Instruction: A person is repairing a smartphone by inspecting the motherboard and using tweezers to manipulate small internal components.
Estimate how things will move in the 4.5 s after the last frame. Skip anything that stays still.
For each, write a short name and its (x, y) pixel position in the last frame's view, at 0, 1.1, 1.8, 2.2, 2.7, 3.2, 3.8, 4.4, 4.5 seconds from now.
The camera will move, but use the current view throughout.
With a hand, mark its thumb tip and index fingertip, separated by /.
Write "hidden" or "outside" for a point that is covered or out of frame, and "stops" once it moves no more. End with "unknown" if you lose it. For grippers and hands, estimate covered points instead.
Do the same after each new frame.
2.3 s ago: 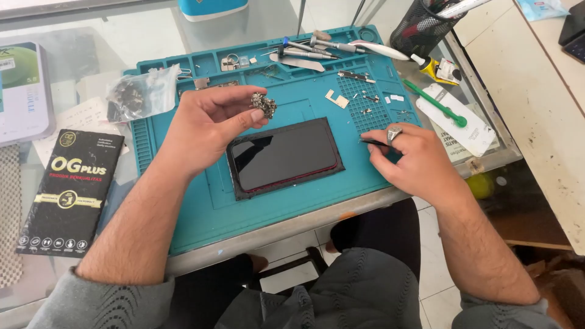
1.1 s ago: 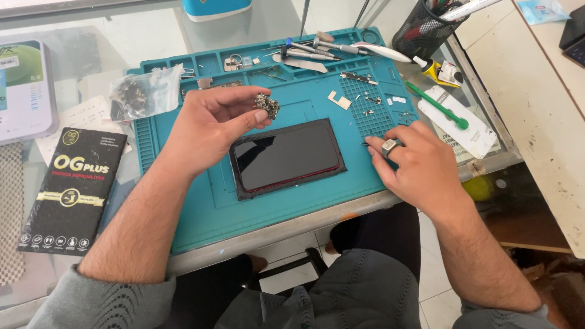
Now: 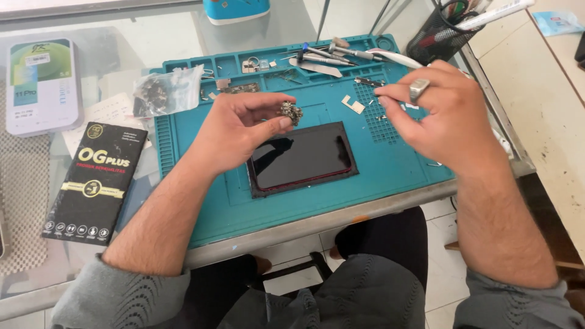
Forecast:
black tweezers: (400, 101) (414, 57) (408, 69) (407, 70) (446, 116) (451, 112) (366, 102) (327, 112) (326, 111)
left hand: (288, 122)/(294, 102) (280, 112)/(287, 93) (282, 114)/(287, 95) (281, 114)/(287, 97) (283, 116)/(288, 97) (284, 117)/(289, 98) (288, 113)/(293, 93) stops
right hand: (384, 97)/(380, 94) (403, 63)/(408, 62) (399, 71)/(405, 74) (398, 73)/(406, 74) (429, 119)/(435, 125) (437, 116)/(431, 113) (354, 104)/(346, 98) (315, 109)/(304, 94) (313, 112)/(304, 96)

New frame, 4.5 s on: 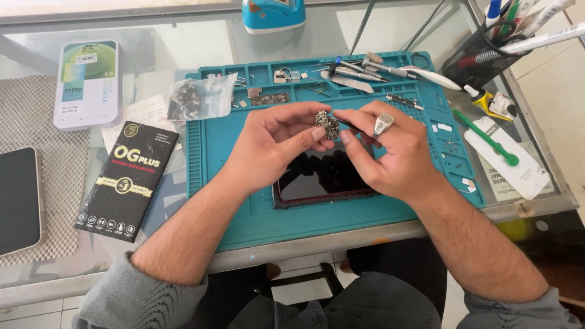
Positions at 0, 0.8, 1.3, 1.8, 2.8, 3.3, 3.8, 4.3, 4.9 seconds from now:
clump of tiny metal screws and parts: (326, 124) (331, 122) (328, 124) (326, 121) (317, 116) stops
left hand: (321, 133)/(331, 109) (323, 129)/(327, 116) (325, 132)/(331, 114) (322, 127)/(328, 111) (321, 128)/(317, 106) (321, 126)/(316, 104) (319, 126)/(317, 107) stops
right hand: (345, 131)/(337, 114) (342, 128)/(339, 117) (342, 125)/(335, 124) (343, 124)/(337, 117) (349, 123)/(349, 105) (346, 116)/(337, 113) (346, 116)/(335, 114) stops

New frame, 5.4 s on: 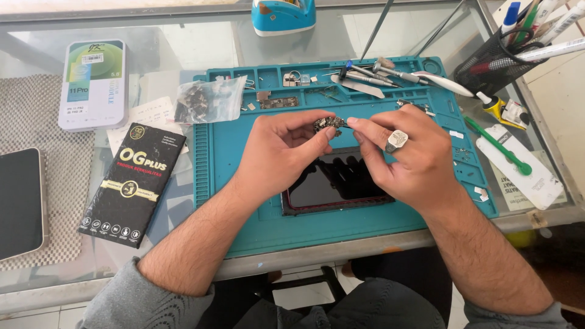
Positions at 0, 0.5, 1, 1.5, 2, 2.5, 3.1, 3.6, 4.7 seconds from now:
clump of tiny metal screws and parts: (330, 123) (329, 125) (338, 135) (344, 126) (349, 119) (347, 120) (347, 120) (340, 121) (261, 76)
black tweezers: (377, 140) (370, 135) (368, 137) (378, 132) (382, 127) (379, 127) (379, 128) (374, 128) (310, 132)
left hand: (330, 132)/(331, 114) (315, 138)/(330, 114) (316, 151)/(340, 123) (290, 130)/(308, 93) (263, 122)/(278, 99) (258, 117)/(277, 94) (284, 105)/(291, 95) (306, 134)/(316, 99) (269, 82)/(271, 66)
right hand: (357, 123)/(349, 124) (359, 124)/(351, 121) (341, 143)/(342, 118) (351, 133)/(356, 126) (355, 125)/(361, 119) (354, 127)/(360, 120) (354, 129)/(358, 121) (346, 131)/(350, 121) (302, 138)/(299, 132)

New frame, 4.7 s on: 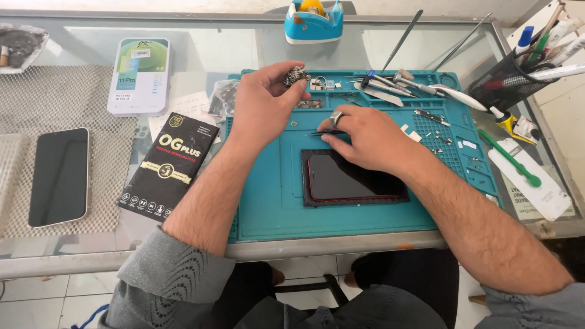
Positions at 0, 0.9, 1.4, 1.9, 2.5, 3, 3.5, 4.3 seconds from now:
clump of tiny metal screws and parts: (296, 77) (299, 80) (323, 102) (329, 105) (331, 100) (335, 101) stops
black tweezers: (333, 133) (335, 130) (351, 121) (353, 121) (379, 105) (373, 100) (369, 103) (367, 103)
left hand: (304, 82)/(305, 68) (306, 94)/(308, 74) (326, 115)/(333, 94) (334, 117)/(338, 97) (328, 118)/(337, 91) (331, 118)/(341, 90) (333, 119)/(341, 90) (335, 122)/(341, 93)
right hand: (325, 137)/(322, 132) (326, 134)/(321, 131) (358, 122)/(349, 122) (358, 122)/(350, 123) (360, 102)/(357, 100) (363, 98)/(360, 93) (363, 100)/(361, 97) (364, 99)/(361, 102)

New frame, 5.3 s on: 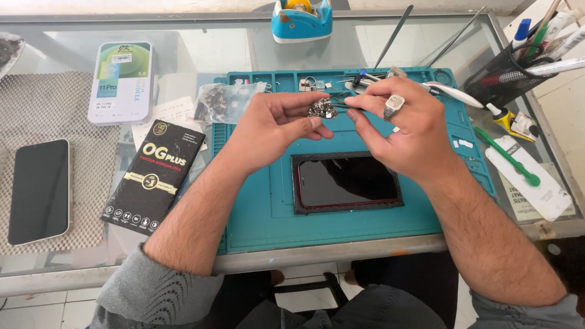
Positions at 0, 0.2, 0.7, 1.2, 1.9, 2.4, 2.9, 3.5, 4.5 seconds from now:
clump of tiny metal screws and parts: (323, 109) (324, 109) (326, 106) (326, 107) (325, 100) (319, 107) (311, 84) (322, 101) (329, 102)
black tweezers: (354, 108) (356, 109) (356, 114) (356, 113) (366, 103) (366, 106) (384, 79) (374, 103) (367, 104)
left hand: (317, 122)/(327, 97) (318, 122)/(328, 97) (322, 121)/(329, 91) (324, 124)/(328, 93) (324, 117)/(321, 87) (320, 122)/(317, 94) (310, 101)/(306, 73) (324, 117)/(320, 86) (332, 121)/(327, 89)
right hand: (352, 103)/(349, 104) (351, 104)/(348, 106) (351, 110)/(348, 110) (351, 111)/(350, 110) (359, 101)/(359, 93) (356, 106)/(353, 96) (367, 77)/(368, 69) (356, 101)/(355, 91) (360, 100)/(358, 99)

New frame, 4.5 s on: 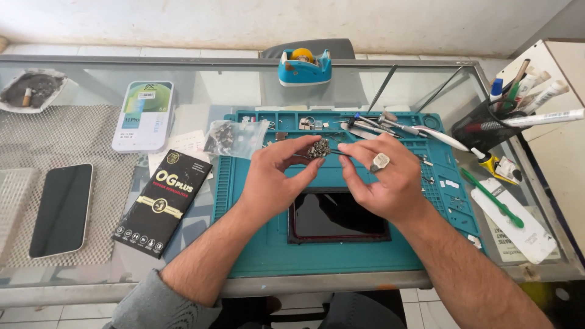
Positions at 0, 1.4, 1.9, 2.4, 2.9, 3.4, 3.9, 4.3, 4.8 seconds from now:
black tweezers: (347, 154) (338, 157) (339, 155) (356, 155) (359, 164) (364, 164) (366, 169) (366, 168) (343, 148)
left hand: (321, 165)/(317, 138) (316, 163)/(316, 136) (313, 159)/(316, 137) (315, 162)/(319, 139) (322, 163)/(325, 140) (326, 166)/(325, 144) (323, 163)/(324, 146) (323, 163)/(324, 145) (316, 151)/(313, 138)
right hand: (341, 151)/(340, 150) (335, 154)/(333, 155) (338, 153)/(335, 152) (329, 155)/(335, 143) (334, 153)/(333, 147) (332, 158)/(335, 146) (333, 158)/(335, 152) (332, 160)/(335, 150) (340, 147)/(334, 143)

